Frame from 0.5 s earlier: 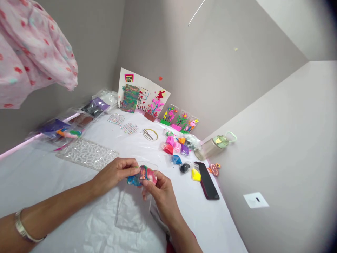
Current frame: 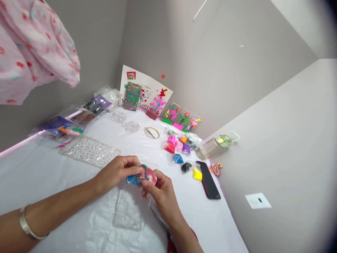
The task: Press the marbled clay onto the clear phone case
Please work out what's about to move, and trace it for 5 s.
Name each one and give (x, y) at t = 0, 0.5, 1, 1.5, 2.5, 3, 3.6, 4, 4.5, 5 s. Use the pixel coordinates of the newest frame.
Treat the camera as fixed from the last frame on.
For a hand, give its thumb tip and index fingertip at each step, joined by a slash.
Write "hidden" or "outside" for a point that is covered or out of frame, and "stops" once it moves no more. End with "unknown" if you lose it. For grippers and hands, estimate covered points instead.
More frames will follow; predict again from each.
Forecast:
clear phone case: (135, 196) (136, 196) (138, 192) (139, 194) (136, 200) (135, 203) (132, 210) (132, 211) (131, 214) (130, 208)
marbled multicolored clay: (142, 176) (143, 175) (145, 171) (145, 172) (142, 176) (139, 181) (136, 183) (134, 186) (132, 189) (128, 184)
left hand: (146, 168)/(140, 175) (145, 167)/(139, 174) (145, 167)/(136, 176) (144, 169)/(134, 174) (143, 167)/(139, 171) (143, 174)/(140, 175) (144, 181)/(142, 179) (146, 180)/(141, 181) (146, 180)/(139, 185) (145, 179)/(141, 172)
right hand: (142, 179)/(144, 183) (144, 178)/(145, 180) (147, 175)/(147, 178) (146, 176)/(147, 180) (143, 180)/(146, 183) (139, 184)/(143, 187) (135, 188)/(140, 191) (134, 187)/(138, 192) (132, 191)/(134, 193) (136, 186)/(140, 191)

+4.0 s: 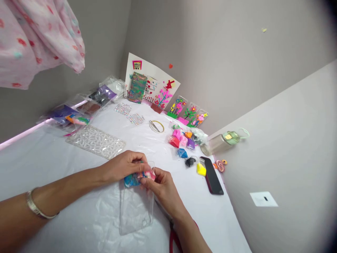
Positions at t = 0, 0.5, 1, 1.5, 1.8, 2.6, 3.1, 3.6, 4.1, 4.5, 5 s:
clear phone case: (137, 200) (137, 203) (135, 198) (140, 201) (139, 204) (140, 195) (140, 194) (140, 193) (142, 189) stops
marbled multicolored clay: (139, 177) (137, 180) (134, 175) (129, 186) (128, 187) (136, 169) (136, 174) (136, 174) (139, 169) stops
left hand: (151, 172)/(146, 173) (151, 172)/(144, 176) (150, 171)/(146, 164) (144, 175)/(147, 178) (143, 174)/(142, 177) (148, 168)/(148, 161) (146, 159)/(148, 156) (149, 162)/(149, 154) (148, 159)/(149, 150) (148, 154)/(148, 152) (148, 156)/(144, 165)
right hand: (140, 178)/(143, 183) (137, 181)/(139, 183) (141, 177)/(144, 183) (141, 181)/(142, 186) (142, 179)/(142, 185) (143, 174)/(143, 181) (145, 172)/(145, 178) (145, 172)/(146, 178) (149, 169)/(149, 175) (148, 170)/(148, 176) (146, 171)/(147, 177)

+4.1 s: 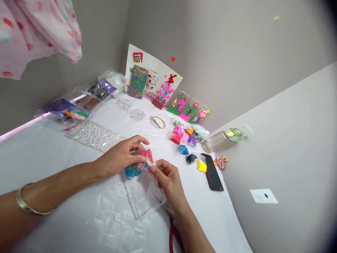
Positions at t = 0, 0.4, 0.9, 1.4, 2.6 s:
clear phone case: (143, 185) (143, 182) (142, 184) (141, 183) (144, 178)
left hand: (150, 155)/(150, 146) (149, 149)/(149, 148) (149, 152)/(145, 161) (150, 148)/(139, 160) (146, 140)/(146, 148)

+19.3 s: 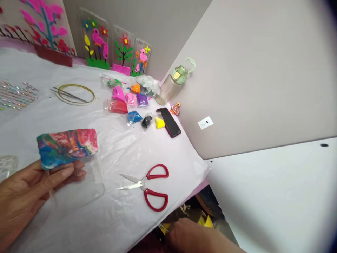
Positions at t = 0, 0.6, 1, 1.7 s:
clear phone case: hidden (70, 173) (71, 169) (73, 180)
marbled multicolored clay: hidden (58, 145) (66, 144) (74, 152)

